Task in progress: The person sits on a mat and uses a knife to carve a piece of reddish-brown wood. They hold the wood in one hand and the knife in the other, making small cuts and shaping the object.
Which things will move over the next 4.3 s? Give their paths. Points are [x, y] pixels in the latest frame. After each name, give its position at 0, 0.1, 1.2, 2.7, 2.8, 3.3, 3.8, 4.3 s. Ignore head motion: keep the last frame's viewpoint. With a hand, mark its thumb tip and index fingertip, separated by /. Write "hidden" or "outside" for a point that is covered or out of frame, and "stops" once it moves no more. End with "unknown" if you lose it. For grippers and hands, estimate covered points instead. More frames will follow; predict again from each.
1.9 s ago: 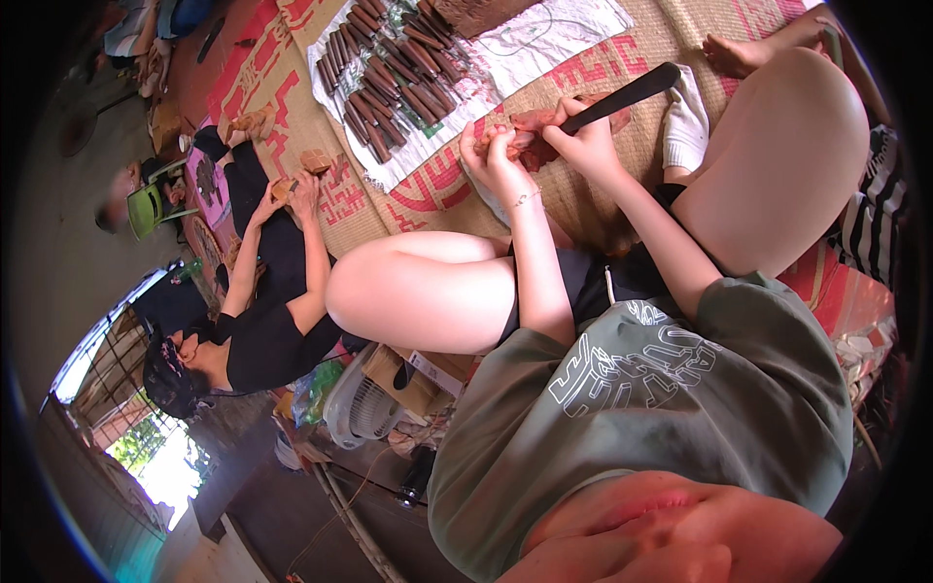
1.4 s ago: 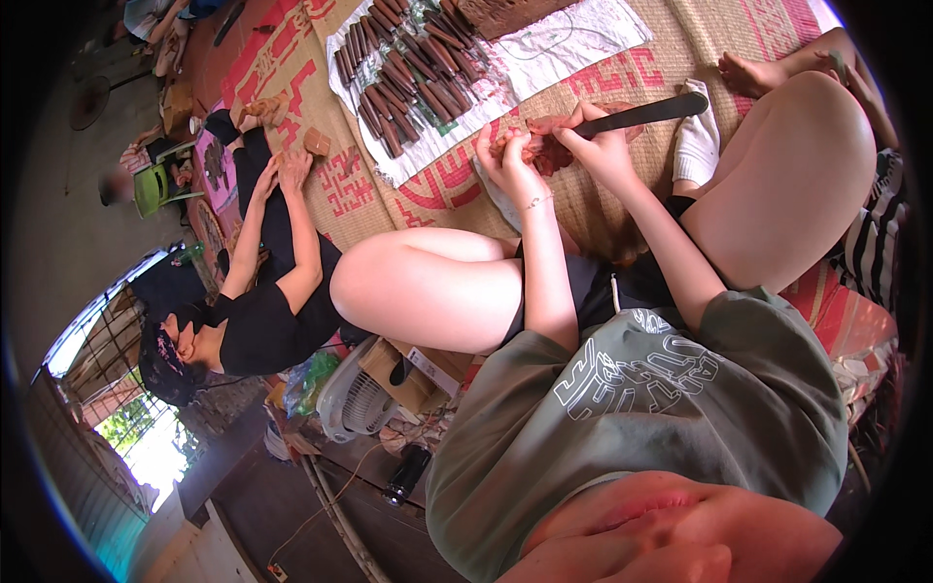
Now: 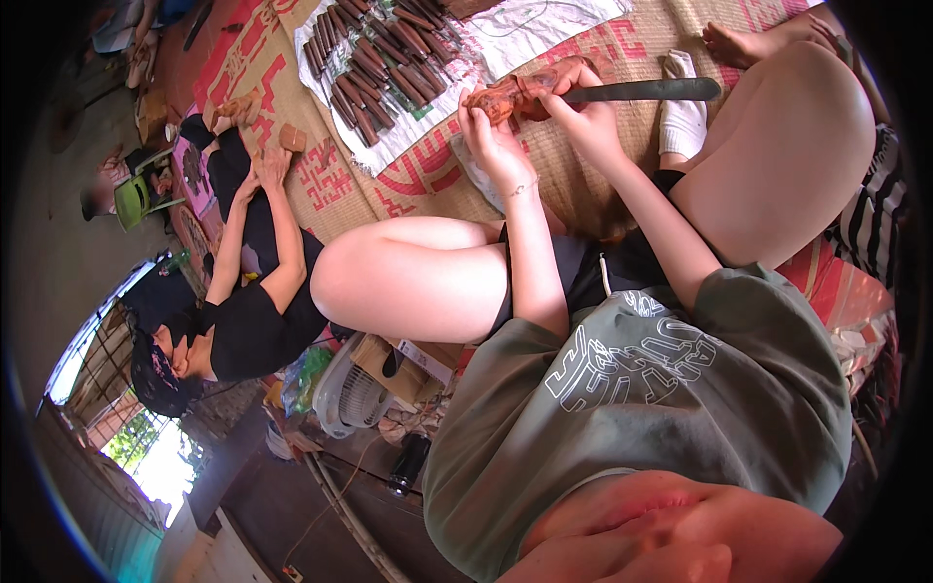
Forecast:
reddish-brown wooden figurine: [528, 93] [529, 92] [540, 76] stops
long dark carving knife: [636, 90] [638, 91] [616, 86] [604, 83] stops
left hand: [469, 116]/[464, 93] [475, 110]/[469, 88] [490, 105]/[498, 89] [489, 107]/[495, 95] [487, 108]/[493, 96] [491, 106]/[499, 95] [494, 102]/[499, 91] [490, 111]/[499, 98]
right hand: [544, 98]/[559, 98] [545, 95]/[562, 95] [531, 100]/[544, 100] [528, 103]/[536, 104] [529, 104]/[538, 105] [528, 105]/[540, 106] [536, 102]/[547, 105] [528, 105]/[537, 106]

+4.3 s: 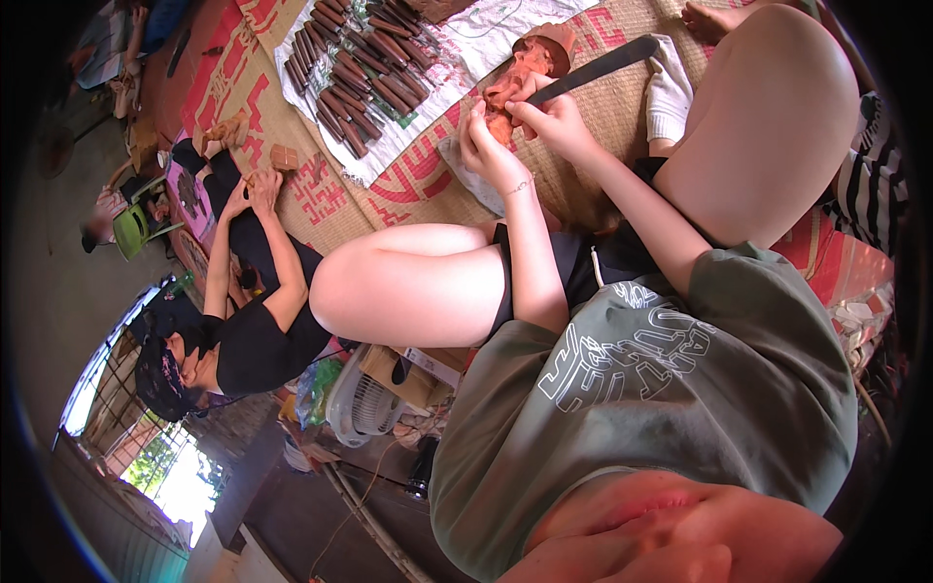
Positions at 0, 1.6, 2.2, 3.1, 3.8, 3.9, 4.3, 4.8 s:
long dark carving knife: [586, 73] [557, 45] [556, 43] [559, 45] [572, 41] [579, 46] [581, 45] [568, 49]
left hand: [472, 115]/[480, 100] [483, 111]/[489, 103] [486, 110]/[491, 103] stops
right hand: [509, 106]/[518, 106] [522, 83]/[518, 95] [521, 84]/[521, 93] [523, 83]/[522, 93] stops

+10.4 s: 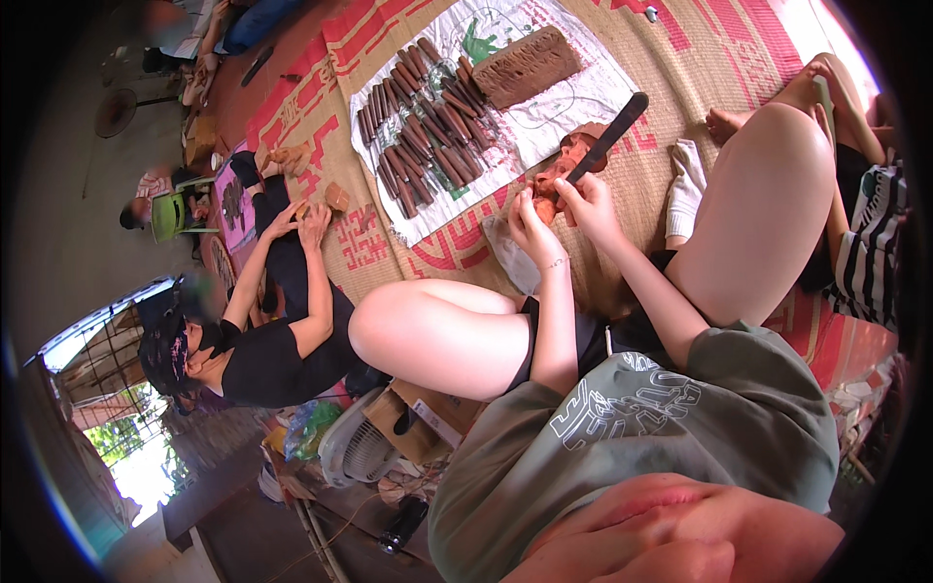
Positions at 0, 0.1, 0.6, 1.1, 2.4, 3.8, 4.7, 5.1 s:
reddish-brown wooden figurine: [563, 168] [561, 175] [564, 169] [565, 172] [545, 175] [535, 164] [546, 158] [550, 159]
long dark carving knife: [604, 143] [590, 140] [604, 143] [593, 137] [596, 152] [582, 145] [606, 130] [601, 134]
left hand: [520, 197]/[524, 188] [520, 197]/[525, 189] [522, 196]/[526, 189] [523, 197]/[525, 189] [488, 216]/[497, 203] [525, 197]/[493, 206] [543, 187]/[510, 193] [547, 193]/[516, 199]
right hand: [557, 182]/[556, 188] [553, 185]/[551, 191] [558, 182]/[555, 185] [555, 184]/[551, 190] [574, 170]/[571, 187] [568, 180]/[562, 194] [576, 169]/[572, 175] [573, 170]/[571, 175]

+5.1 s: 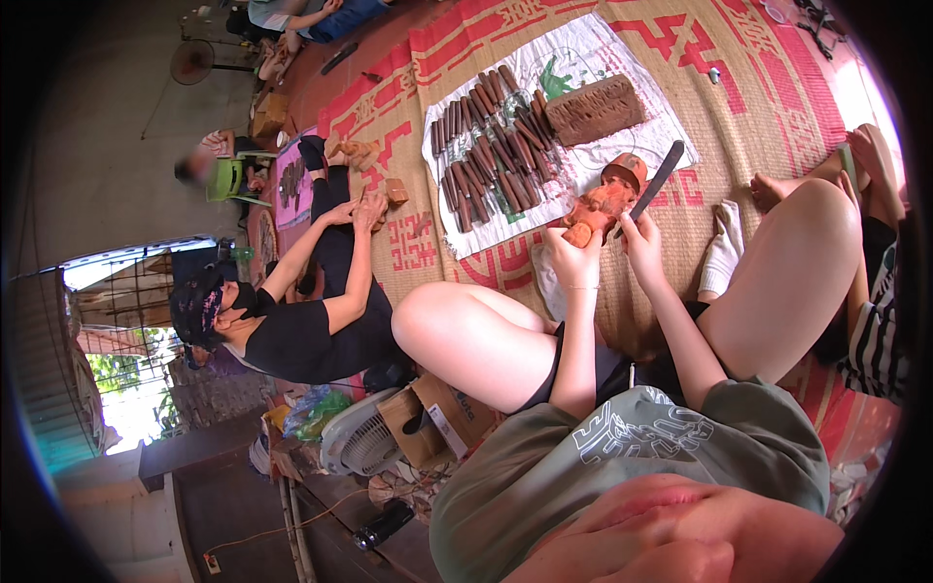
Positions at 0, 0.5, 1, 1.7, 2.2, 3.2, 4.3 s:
long dark carving knife: [655, 184] [659, 170] [636, 156] [612, 160] [653, 153] [644, 151] [646, 149]
left hand: [597, 230]/[569, 231] [601, 233]/[576, 239] [605, 229]/[581, 235] [581, 220]/[580, 233] [579, 219]/[578, 235] [613, 229]/[592, 232] [624, 231]/[598, 232]
right hand: [625, 214]/[622, 217] [614, 197]/[615, 197] [607, 198]/[608, 197] [602, 211]/[606, 205] [616, 191]/[618, 187] [613, 190]/[619, 188] [621, 188]/[623, 191]

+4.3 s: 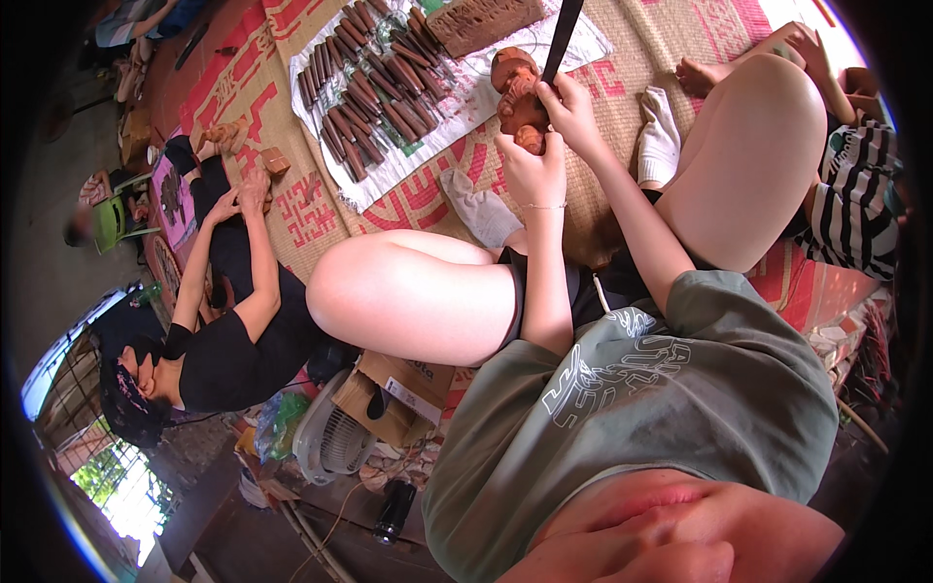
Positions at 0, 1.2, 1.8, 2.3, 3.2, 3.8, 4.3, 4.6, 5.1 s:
reddish-brown wooden figurine: [520, 102] [525, 102] [528, 101] [522, 101] [540, 87] [537, 87] [530, 94] stops
long dark carving knife: [560, 39] [553, 34] [573, 32] [551, 37] [591, 30] [582, 28] [550, 27] [537, 32] [546, 30]
left hand: [550, 132]/[518, 139] [558, 133]/[520, 139] [562, 137]/[520, 134] [561, 134]/[525, 137] [579, 121]/[537, 122] [578, 117]/[539, 120] [571, 121]/[536, 130] [576, 120]/[537, 125] [578, 124]/[536, 127]
right hand: [536, 85]/[538, 89] [539, 85]/[538, 84] [547, 81]/[548, 84] [542, 88]/[543, 93] [563, 74]/[566, 78] [558, 75]/[569, 81] [552, 86]/[552, 80] [552, 94]/[548, 87] [553, 96]/[548, 83]

